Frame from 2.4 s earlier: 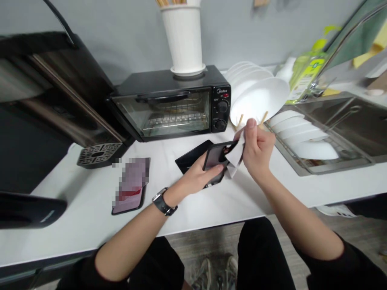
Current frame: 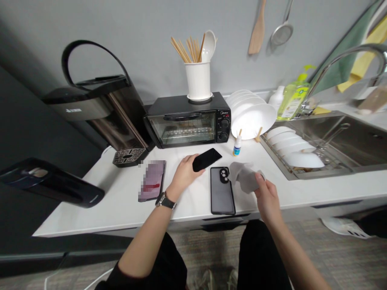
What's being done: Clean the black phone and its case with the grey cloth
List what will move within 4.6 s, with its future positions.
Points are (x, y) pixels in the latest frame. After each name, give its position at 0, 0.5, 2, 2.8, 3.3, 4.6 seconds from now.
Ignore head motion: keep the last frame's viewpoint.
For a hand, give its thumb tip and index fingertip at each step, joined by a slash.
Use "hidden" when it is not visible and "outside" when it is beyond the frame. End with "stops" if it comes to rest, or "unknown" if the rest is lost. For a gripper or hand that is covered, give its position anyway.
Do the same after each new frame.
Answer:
black phone: (207, 160) (215, 185) (212, 191) (213, 194) (223, 186) (210, 195)
grey cloth: (245, 176) (240, 179) (227, 178) (227, 184) (214, 197) (222, 186)
left hand: (202, 169)/(199, 155) (211, 197)/(208, 176) (208, 207)/(204, 181) (209, 209)/(206, 183) (204, 211)/(205, 182) (209, 208)/(205, 182)
right hand: (256, 173)/(251, 183) (238, 188)/(239, 197) (212, 198)/(223, 193) (223, 193)/(227, 174) (211, 228)/(211, 201) (216, 197)/(224, 176)

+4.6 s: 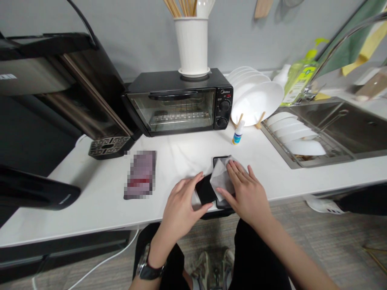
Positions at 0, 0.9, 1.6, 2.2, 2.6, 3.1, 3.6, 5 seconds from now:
black phone: (209, 188) (208, 188) (208, 187) (223, 178) (207, 187) (224, 178) (205, 186) (204, 189)
grey cloth: (223, 177) (220, 176) (225, 181) (205, 194) (221, 174) (207, 195) (216, 175) (222, 186)
left hand: (208, 202)/(204, 174) (207, 202)/(202, 173) (205, 201)/(201, 174) (200, 202)/(202, 173) (208, 202)/(201, 171) (196, 201)/(202, 172) (205, 201)/(202, 172) (206, 201)/(203, 172)
right hand: (216, 190)/(225, 166) (216, 189)/(225, 167) (226, 193)/(229, 170) (206, 228)/(206, 196) (220, 186)/(228, 165) (210, 225)/(210, 196) (206, 193)/(216, 169) (228, 199)/(228, 178)

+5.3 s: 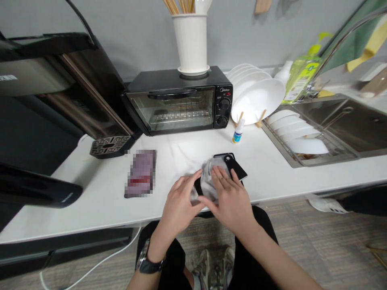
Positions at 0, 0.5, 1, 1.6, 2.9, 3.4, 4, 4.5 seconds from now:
black phone: (232, 170) (202, 186) (225, 174) (208, 184) (223, 177) (231, 172) (207, 185) (235, 172)
grey cloth: (211, 178) (220, 185) (205, 184) (221, 171) (205, 192) (211, 179) (222, 172) (215, 188)
right hand: (199, 198)/(211, 172) (226, 204)/(225, 181) (191, 216)/(202, 181) (217, 187)/(227, 164) (203, 224)/(204, 194) (198, 202)/(209, 173) (220, 186)/(229, 165) (219, 209)/(219, 184)

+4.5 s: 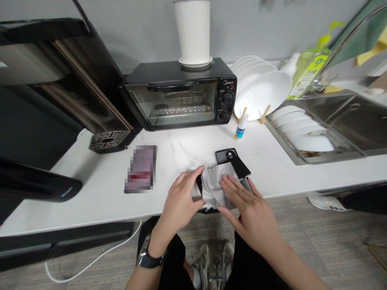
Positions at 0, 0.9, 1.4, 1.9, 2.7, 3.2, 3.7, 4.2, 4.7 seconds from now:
black phone: (236, 168) (206, 184) (223, 172) (210, 184) (223, 171) (222, 171) (222, 171) (226, 169) (232, 165)
grey cloth: (216, 184) (225, 177) (202, 187) (219, 168) (204, 182) (203, 181) (204, 179) (207, 178) (213, 171)
left hand: (200, 196)/(203, 167) (210, 198)/(204, 167) (195, 193)/(203, 167) (209, 194)/(204, 166) (201, 192)/(203, 165) (200, 191)/(204, 165) (205, 193)/(204, 165) stops
right hand: (220, 205)/(220, 181) (230, 190)/(231, 169) (188, 221)/(195, 188) (216, 191)/(225, 165) (192, 217)/(198, 183) (196, 218)/(199, 183) (196, 222)/(202, 184) (203, 215)/(209, 181) (203, 195)/(213, 167)

